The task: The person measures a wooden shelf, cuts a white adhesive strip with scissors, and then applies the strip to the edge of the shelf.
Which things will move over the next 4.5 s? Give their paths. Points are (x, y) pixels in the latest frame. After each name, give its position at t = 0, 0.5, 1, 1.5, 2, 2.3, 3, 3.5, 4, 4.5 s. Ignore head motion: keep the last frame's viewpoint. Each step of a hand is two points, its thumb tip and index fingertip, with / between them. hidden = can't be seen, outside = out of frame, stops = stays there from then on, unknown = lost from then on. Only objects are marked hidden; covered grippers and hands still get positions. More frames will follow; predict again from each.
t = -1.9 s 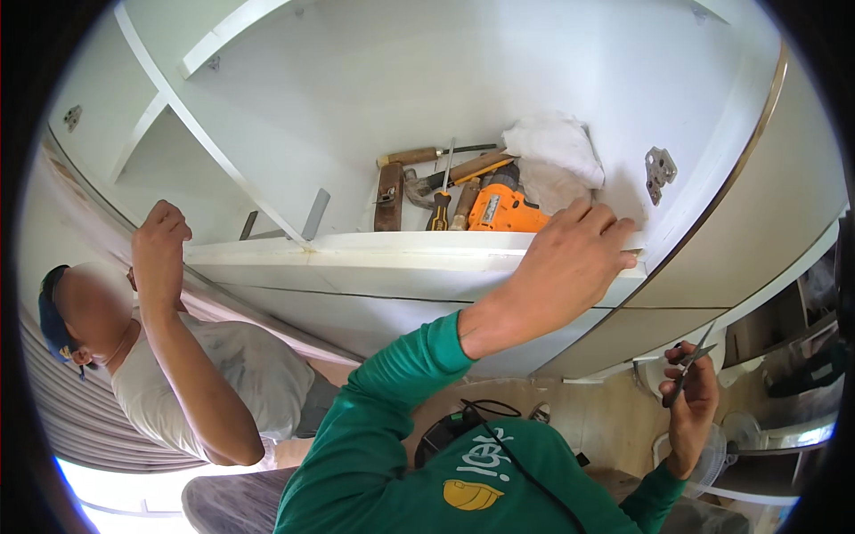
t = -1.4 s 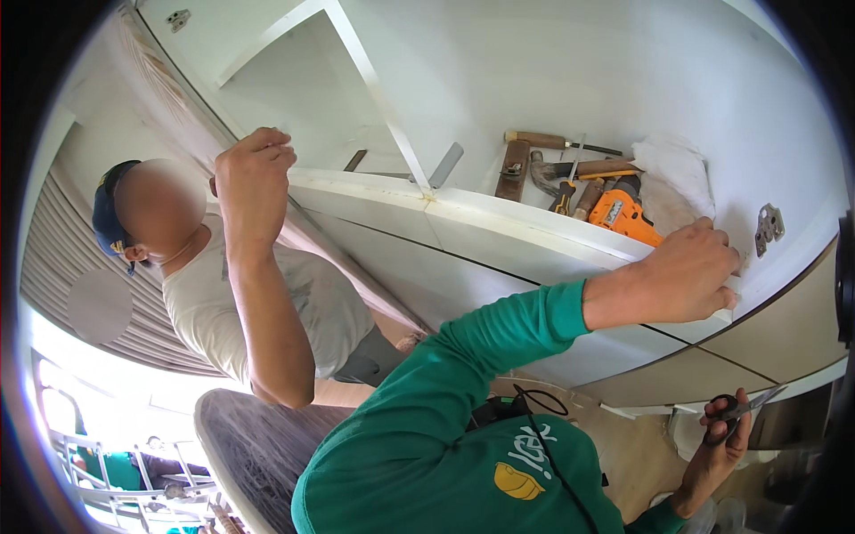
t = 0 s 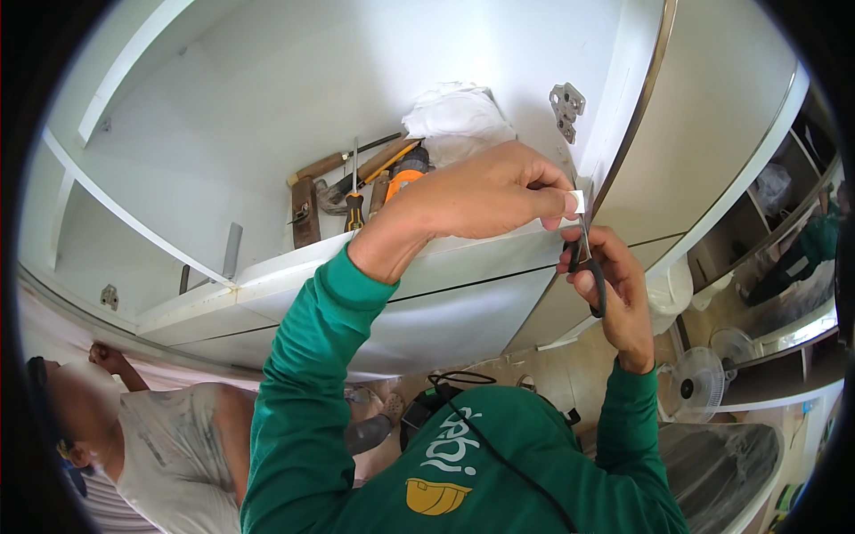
black-handled scissors: (586, 254) (584, 249) (585, 249) (584, 245) (582, 249) (579, 248) (566, 254) (586, 247) (590, 237) (590, 239)
left hand: (569, 208)/(553, 224) (567, 209)/(553, 225) (571, 209)/(556, 225) (568, 206)/(552, 222) (567, 206)/(551, 219) (569, 206)/(554, 220) (553, 204)/(543, 220) (573, 202)/(560, 212) stops

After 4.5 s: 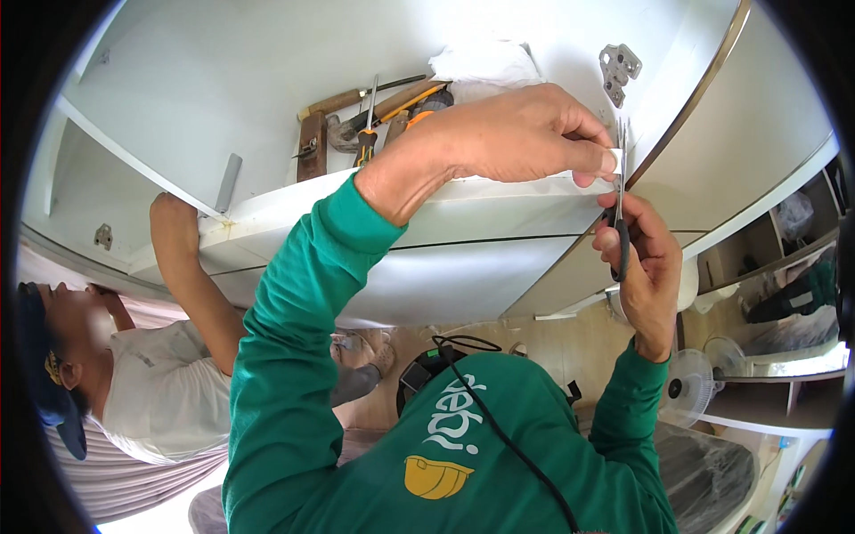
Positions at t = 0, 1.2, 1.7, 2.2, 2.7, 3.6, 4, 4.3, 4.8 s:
black-handled scissors: (620, 214) (626, 208) (624, 200) (722, 268) (687, 250) (678, 262) (674, 274) (668, 261) (626, 266)
white edge banding strip: (412, 163) (411, 162) (408, 162) (417, 165) (432, 154) (412, 171) (396, 177) (388, 178) (399, 178)
left hand: (615, 168)/(596, 178) (621, 173)/(606, 178) (618, 176)/(599, 183) (603, 162)/(590, 165) (567, 173)/(565, 143) (565, 183)/(562, 141) (543, 179)/(533, 148) (547, 175)/(537, 139) (592, 169)/(578, 141)
right hand: (598, 232)/(602, 204) (604, 220)/(607, 193) (604, 216)/(606, 189) (711, 275)/(716, 237) (671, 260)/(679, 231) (658, 278)/(668, 242) (655, 290)/(661, 250) (650, 281)/(656, 239) (612, 284)/(609, 247)

